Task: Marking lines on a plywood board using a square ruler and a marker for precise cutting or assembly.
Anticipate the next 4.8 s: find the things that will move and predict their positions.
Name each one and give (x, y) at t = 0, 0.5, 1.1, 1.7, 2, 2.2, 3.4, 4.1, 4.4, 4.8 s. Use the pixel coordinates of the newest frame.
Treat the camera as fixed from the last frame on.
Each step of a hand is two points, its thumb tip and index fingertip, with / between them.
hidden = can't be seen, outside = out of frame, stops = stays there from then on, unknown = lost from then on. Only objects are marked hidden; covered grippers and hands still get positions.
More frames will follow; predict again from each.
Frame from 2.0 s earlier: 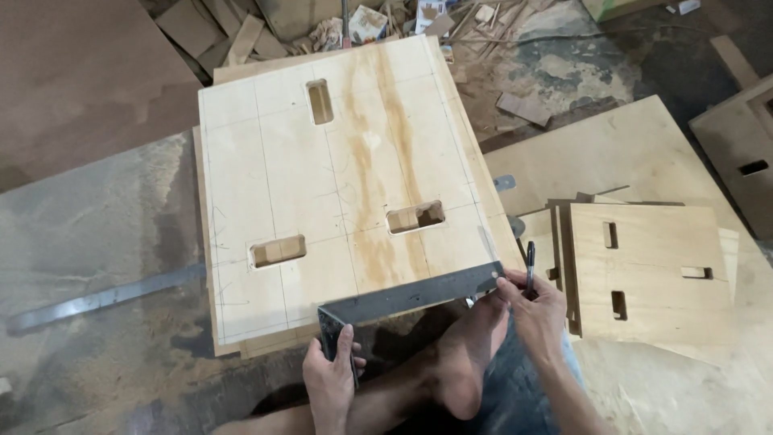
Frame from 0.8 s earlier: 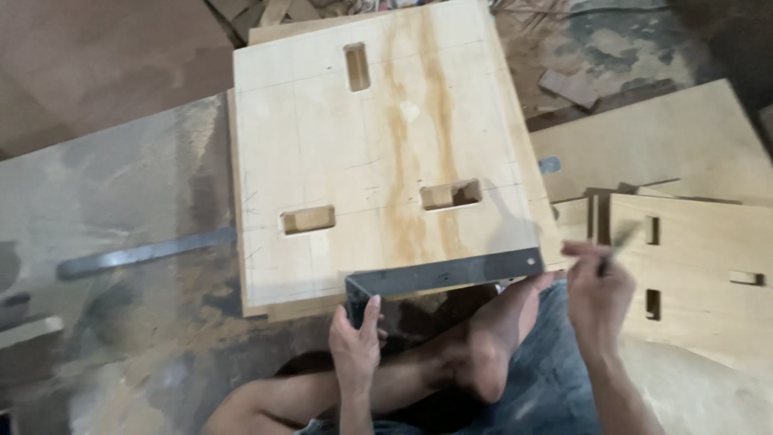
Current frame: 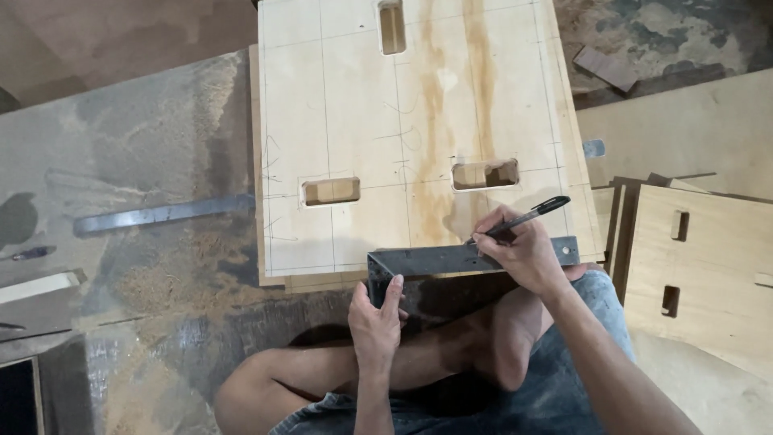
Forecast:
metal try square: (457, 259) (460, 259) (459, 256) (401, 214) (451, 195) (448, 181) stops
black marker pen: (519, 220) (523, 222) (525, 219) (693, 213) (676, 231) (660, 225) (547, 178) (491, 83) (489, 95) (553, 200)
left hand: (400, 278)/(391, 295) (403, 277)/(392, 293) (403, 276)/(393, 294) (359, 287)/(375, 255) (442, 278)/(461, 251) (446, 277)/(459, 239) (434, 275)/(457, 241) (433, 277)/(455, 239) (441, 281)/(455, 242) (443, 281)/(456, 240)
right hand: (477, 240)/(479, 235) (479, 240)/(484, 235) (480, 237)/(485, 234) (624, 205)/(627, 203) (619, 218)/(618, 217) (603, 219)/(600, 215) (495, 172)/(498, 166) (464, 87)/(464, 84) (465, 102)/(464, 97) (507, 198)/(505, 190)

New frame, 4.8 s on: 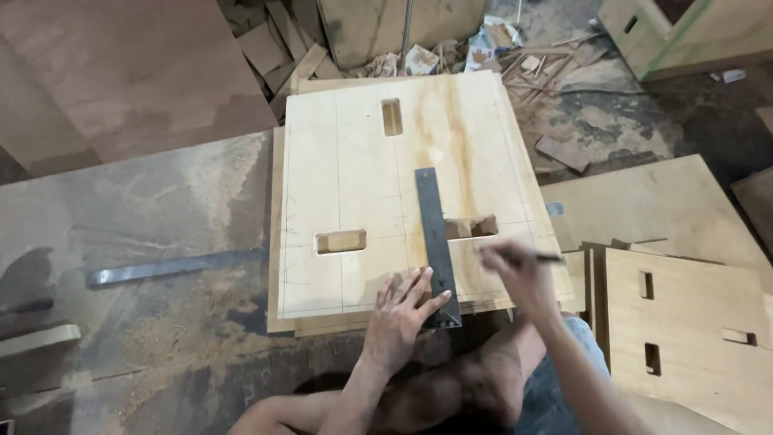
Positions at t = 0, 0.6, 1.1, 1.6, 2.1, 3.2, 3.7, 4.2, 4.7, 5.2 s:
metal try square: (436, 248) (441, 251) (444, 248) (445, 247) (425, 234) (259, 290) (275, 282) (331, 360) (331, 334) (345, 340)
black marker pen: (525, 256) (523, 284) (517, 287) (511, 305) (578, 328) (571, 285) (575, 274) (474, 306) (430, 307) (436, 319)
pale plywood board with three slots and drawn lines: (408, 191) (408, 191) (408, 191) (408, 191) (408, 191) (412, 196) (413, 194) (421, 214) stops
left hand: (438, 333)/(447, 294) (442, 335)/(448, 304) (445, 338)/(458, 298) (446, 338)/(459, 298) (401, 303)/(411, 270) (270, 334)/(251, 328) (292, 342)/(290, 324) (245, 413)/(263, 432) (317, 326)/(303, 320) (319, 333)/(324, 332)
right hand: (487, 256)/(485, 249) (488, 282)/(486, 274) (476, 287)/(477, 278) (473, 301)/(473, 294) (534, 327)/(528, 320) (561, 297)/(559, 279) (573, 297)/(571, 281) (458, 317)/(445, 315) (408, 323)/(409, 330) (420, 336)/(423, 303)

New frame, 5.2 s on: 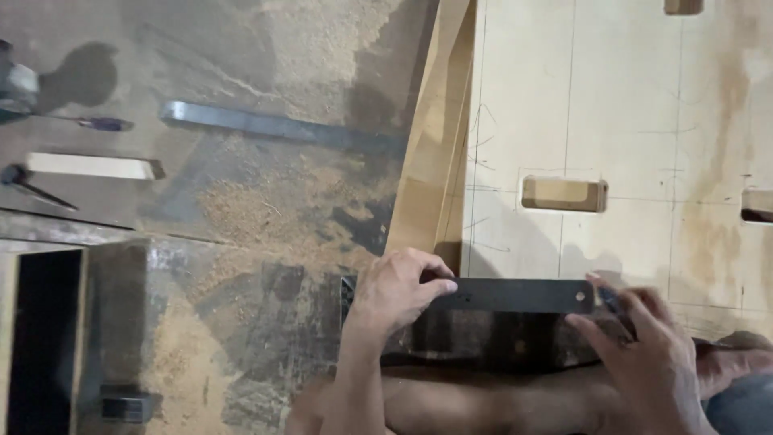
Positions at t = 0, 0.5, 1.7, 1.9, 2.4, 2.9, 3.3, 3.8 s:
black marker pen: (617, 311) (625, 310) (639, 305) (633, 306) (635, 309) (640, 307) stops
left hand: (447, 285)/(447, 278) (441, 276)/(446, 272) (454, 292)/(447, 269) (453, 310)/(442, 265) (451, 304)/(446, 266) stops

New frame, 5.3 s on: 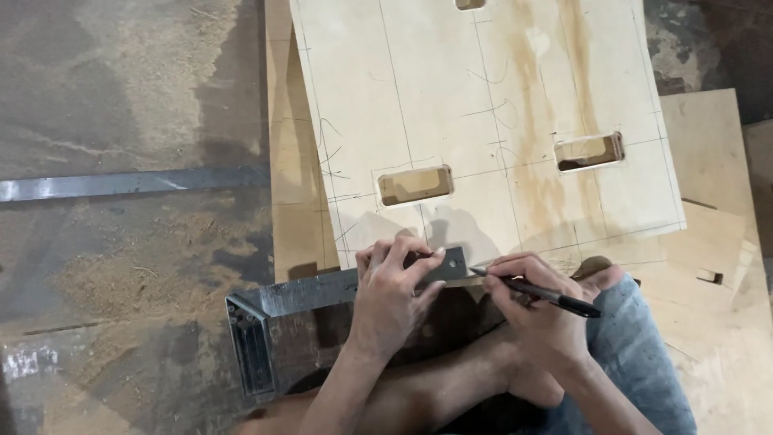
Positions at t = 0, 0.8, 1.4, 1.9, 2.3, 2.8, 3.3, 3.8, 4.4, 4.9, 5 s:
metal try square: (336, 288) (336, 304) (320, 249) (437, 204) (434, 216) (441, 216) (441, 213) (442, 216) (436, 213) stops
black marker pen: (537, 292) (497, 311) (485, 253) (628, 280) (606, 293) (597, 293) (611, 295) (546, 174) (506, 93) (500, 85) (498, 85)
left hand: (440, 286)/(441, 256) (447, 298)/(446, 265) (218, 336)/(200, 323) (440, 319)/(459, 275) (431, 329)/(458, 281) (437, 335)/(463, 288) (438, 333)/(461, 288) (429, 335)/(459, 290) (431, 329)/(451, 289) (427, 328)/(450, 289) (424, 324)/(450, 289)
right hand: (489, 287)/(494, 277) (482, 316)/(473, 286) (493, 278)/(488, 262) (605, 287)/(583, 269) (585, 293)/(558, 281) (571, 294)/(545, 283) (583, 290)/(555, 282) (506, 174)/(512, 167) (468, 93)/(470, 92) stops

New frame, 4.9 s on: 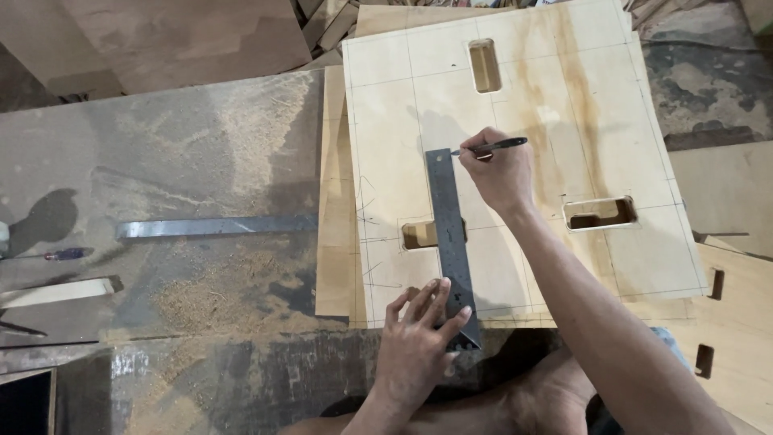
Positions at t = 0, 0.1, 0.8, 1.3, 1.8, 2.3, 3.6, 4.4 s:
metal try square: (452, 247) (452, 247) (452, 248) (408, 132) (419, 110) stops
black marker pen: (492, 146) (490, 146) (490, 162) (599, 166) (592, 193) (592, 206) (593, 215) (534, 101)
left hand: (450, 353)/(466, 313) (447, 349)/(466, 313) (451, 356)/(466, 314) (357, 155)/(359, 129) (401, 16)/(411, 8) (416, 17)/(407, 7) (414, 22)/(406, 6) (410, 21)/(407, 9)
right hand: (466, 155)/(465, 154) (466, 155)/(466, 153) (465, 169)/(461, 165) (571, 157)/(568, 154) (567, 184)/(566, 181) (576, 200)/(580, 198) (586, 212)/(586, 206) (493, 103)/(504, 90)

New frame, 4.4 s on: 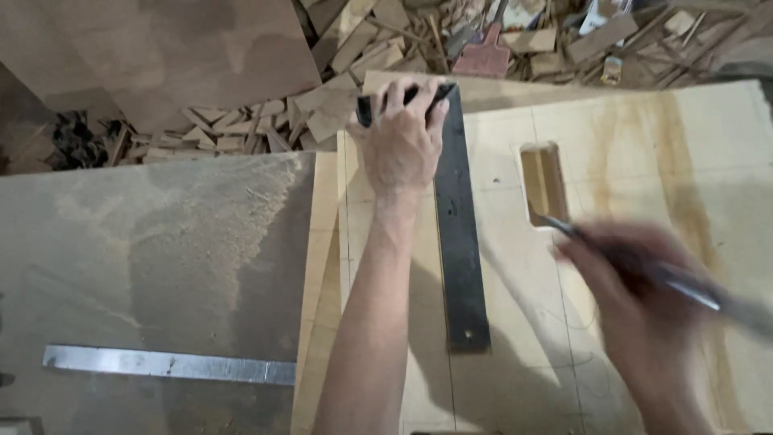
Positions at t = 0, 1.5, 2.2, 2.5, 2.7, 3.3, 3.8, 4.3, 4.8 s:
metal try square: (457, 217) (456, 217) (451, 215) (412, 195) (303, 314) outside outside outside outside
black marker pen: (646, 272) (529, 104) (569, 123) outside outside outside outside outside outside
left hand: (444, 99)/(440, 81) (438, 104)/(436, 85) (439, 105)/(434, 84) (364, 83)/(332, 37) (206, 231)/(162, 208) outside outside outside outside
right hand: (570, 253)/(591, 239) (483, 121)/(487, 113) (513, 142)/(521, 134) outside unknown

